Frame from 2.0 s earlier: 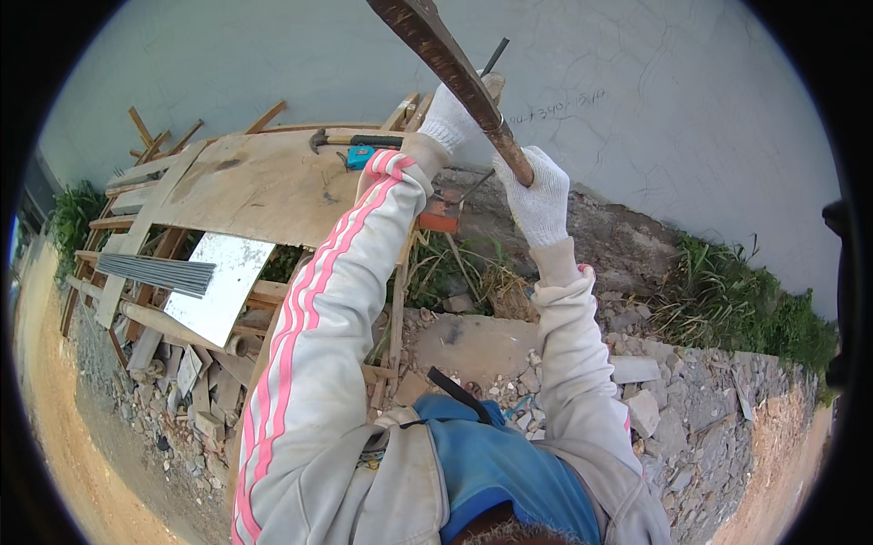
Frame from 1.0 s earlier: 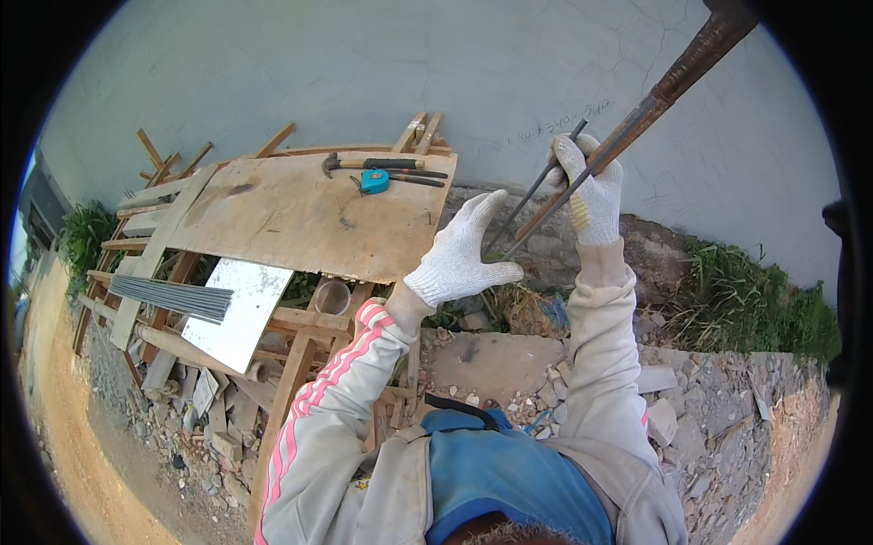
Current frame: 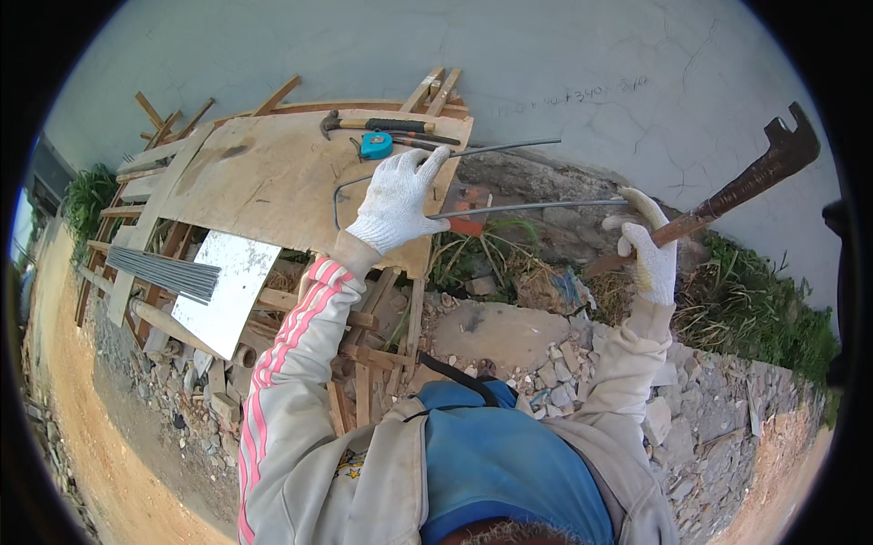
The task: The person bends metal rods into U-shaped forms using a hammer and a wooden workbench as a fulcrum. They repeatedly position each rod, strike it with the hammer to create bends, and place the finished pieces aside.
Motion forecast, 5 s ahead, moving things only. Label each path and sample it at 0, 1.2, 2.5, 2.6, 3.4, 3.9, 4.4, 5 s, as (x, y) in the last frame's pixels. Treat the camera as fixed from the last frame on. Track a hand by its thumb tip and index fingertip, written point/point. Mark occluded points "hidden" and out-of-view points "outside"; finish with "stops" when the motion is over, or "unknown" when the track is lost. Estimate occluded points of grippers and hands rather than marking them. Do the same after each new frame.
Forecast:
rusty rebar bending lever: (689, 222) (548, 210) (574, 232) (572, 231) (545, 193) (543, 197) (542, 195) (543, 203)
bent steel rod: (457, 181) (430, 215) (413, 221) (411, 220) stops
left hand: (445, 222)/(446, 148) (404, 220)/(383, 206) (408, 191)/(356, 172) stops
right hand: (627, 219)/(627, 191) (541, 243)/(536, 241) (591, 250)/(596, 248) (589, 242)/(600, 240) (559, 191)/(569, 181) (557, 195)/(570, 186) (556, 194)/(568, 186) (554, 203)/(569, 198)

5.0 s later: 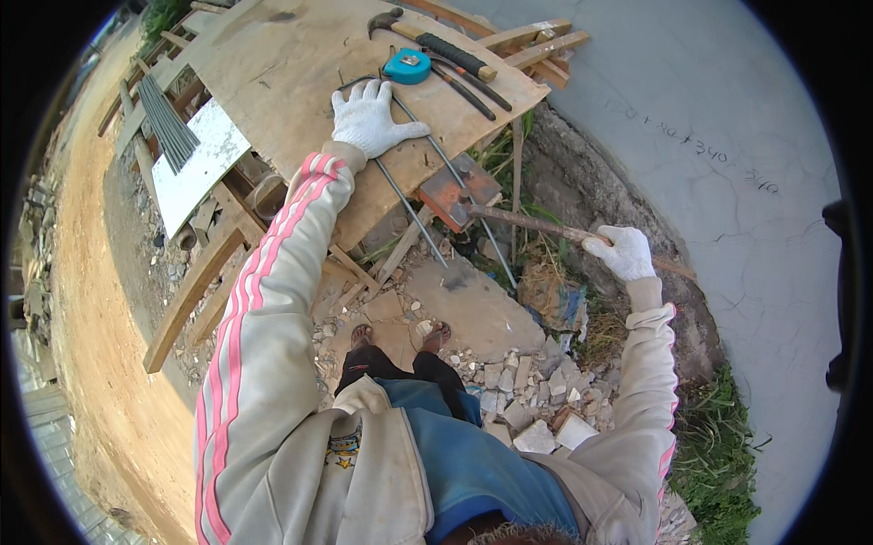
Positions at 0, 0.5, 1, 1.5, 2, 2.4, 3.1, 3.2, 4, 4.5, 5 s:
rusty rebar bending lever: (573, 234) (543, 282) (540, 301) (518, 330) (539, 323) (534, 317) (519, 323) (517, 327) (491, 331) (518, 349) (505, 250)
bent steel rod: (406, 161) (415, 161) (427, 159) (438, 155) (430, 141) (427, 141) (436, 144) (436, 142) (440, 147) (437, 148) (411, 148)
left hand: (425, 129)/(385, 83) (432, 131)/(392, 84) (441, 132)/(403, 83) (446, 122)/(413, 83) (416, 105)/(403, 77) (413, 106)/(400, 77) (417, 104)/(404, 74) (419, 106)/(406, 75) (422, 104)/(410, 78) (410, 90)/(403, 75) (364, 87)/(346, 82)
right hand: (583, 244)/(605, 248) (553, 304)/(565, 323) (540, 320)/(545, 336) (509, 347)/(522, 364) (539, 400)/(546, 408) (532, 393)/(542, 393) (505, 402)/(513, 404) (499, 405)/(505, 412) (455, 408)/(467, 422) (457, 403)/(472, 410) (470, 259)/(461, 271)

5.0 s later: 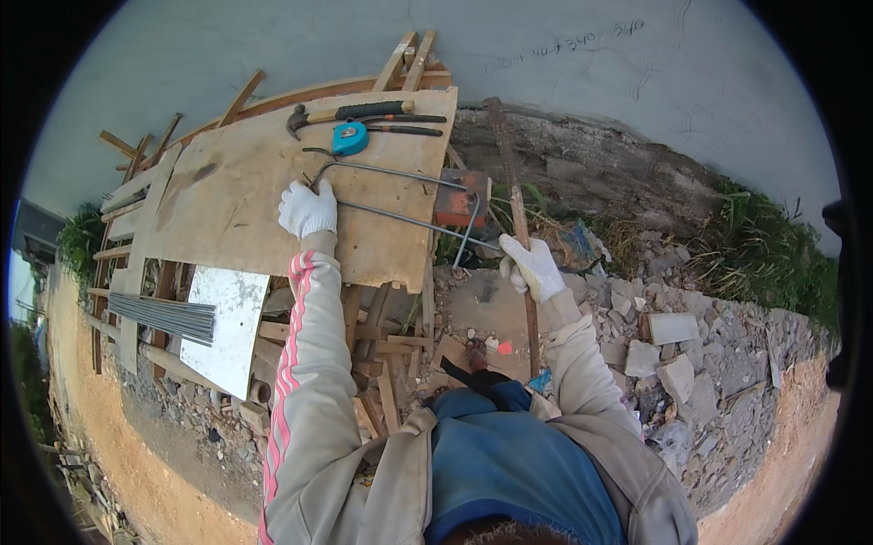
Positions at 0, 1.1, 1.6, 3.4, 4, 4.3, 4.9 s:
rusty rebar bending lever: (520, 215) (507, 165) (507, 171) (506, 174) (569, 202) (580, 209) (575, 181)
left hand: (323, 179)/(304, 185) (298, 181)/(297, 186) (307, 192)/(298, 197) (414, 178)/(357, 169) (408, 180)/(353, 174) stops
right hand: (503, 239)/(501, 255) (497, 200)/(498, 201) (493, 204)/(495, 203) (502, 205)/(503, 203) (578, 221)/(577, 219) (602, 218)/(611, 217) (587, 185)/(599, 179)

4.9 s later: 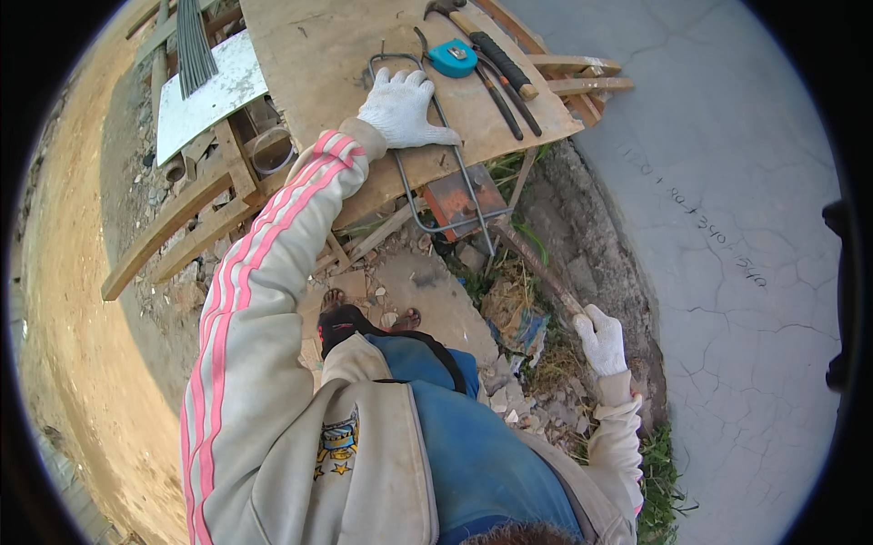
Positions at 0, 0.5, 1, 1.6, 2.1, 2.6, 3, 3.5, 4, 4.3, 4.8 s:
rusty rebar bending lever: (569, 302) (573, 281) (576, 269) (565, 277) (560, 301) (502, 342) (502, 352) (503, 344) (510, 346) (501, 340) (443, 335)
bent steel rod: (430, 153) (428, 152) (427, 154) (424, 153) (427, 154) (435, 151) (450, 150) (445, 148) (439, 143) (443, 143) (448, 147)
left hand: (452, 141)/(424, 86) (452, 140)/(423, 85) (451, 140)/(424, 84) (451, 140)/(424, 84) (458, 140)/(427, 86) (470, 143)/(441, 92) (477, 144)/(450, 94) (472, 143)/(445, 89) (467, 140)/(444, 80) (469, 143)/(462, 88) (476, 145)/(470, 98)
right hand: (573, 317)/(587, 325) (581, 295)/(596, 298) (585, 281)/(603, 282) (573, 290)/(590, 293) (560, 319)/(583, 331) (491, 362)/(502, 375) (487, 365)/(496, 384) (498, 371)/(507, 387) (517, 485)/(508, 498) (490, 483)/(488, 492) (357, 463)/(356, 470)

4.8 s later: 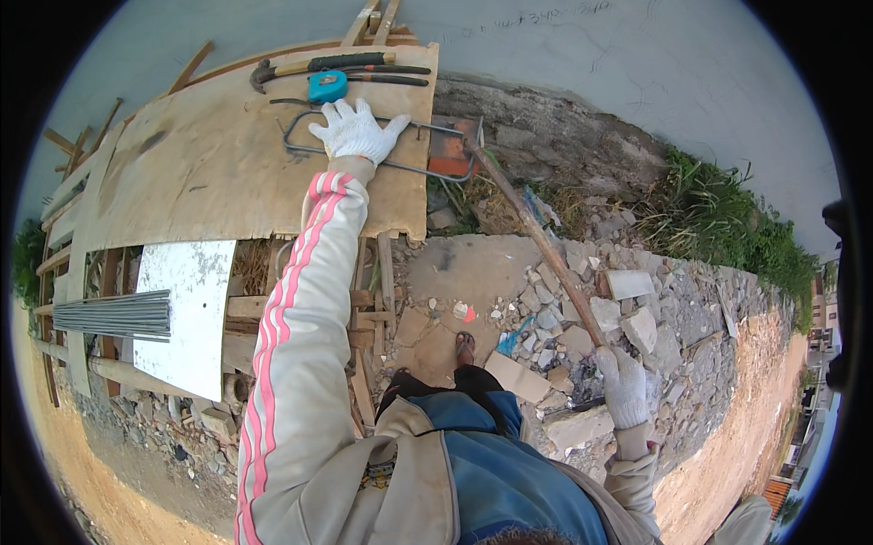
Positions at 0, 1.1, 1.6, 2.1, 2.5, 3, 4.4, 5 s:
rusty rebar bending lever: (535, 229) (489, 250) (450, 241) (469, 267) (624, 167) (528, 160) (474, 105) (460, 116)
bent steel rod: (386, 143) (387, 139) (384, 138) (368, 142) (386, 138) (381, 146) (373, 172) (382, 175)
left hand: (404, 119)/(357, 103) (405, 116)/(363, 101) (402, 116)/(360, 100) (386, 118)/(370, 105) (396, 122)/(385, 115) (389, 124)/(377, 119) (492, 187)/(464, 170) (463, 146)/(453, 138)
right hand: (602, 353)/(602, 364) (502, 410)/(493, 399) (416, 407)/(410, 405) (469, 408)/(473, 391) (543, 376)/(554, 366) (514, 196)/(523, 196) (468, 145)/(471, 149) (475, 127)/(475, 112)

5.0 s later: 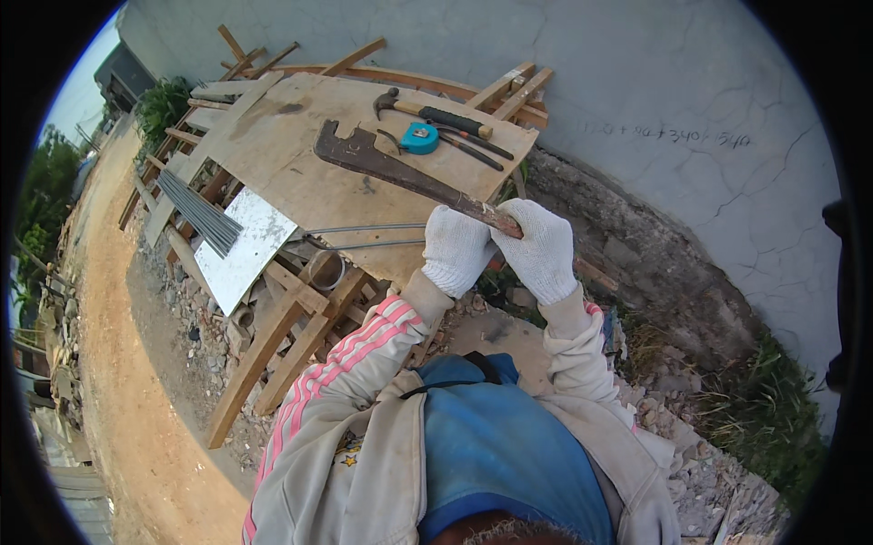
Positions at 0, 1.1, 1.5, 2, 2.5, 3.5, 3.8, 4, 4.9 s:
rusty rebar bending lever: (484, 213) (549, 222) (539, 222) (545, 224) (538, 165) (629, 159) (624, 139) (612, 141) (621, 213)
bent steel rod: (402, 236) (444, 283) (449, 299) (446, 302) (458, 275) (530, 176) (539, 158) (531, 158) (558, 179)
left hand: (495, 241)/(489, 230) (482, 298)/(483, 279) (412, 322)/(398, 298) (380, 353)/(392, 359) (428, 263)/(432, 242) (582, 114)/(565, 97) (581, 92)/(567, 79) (560, 93)/(554, 85) (629, 127)/(624, 124)
right hand: (495, 228)/(501, 214) (531, 243)/(533, 246) (525, 240)/(537, 247) (529, 240)/(534, 247) (511, 205)/(516, 206) (578, 170)/(579, 159) (576, 142)/(576, 138) (568, 145)/(567, 141) (572, 194)/(584, 189)

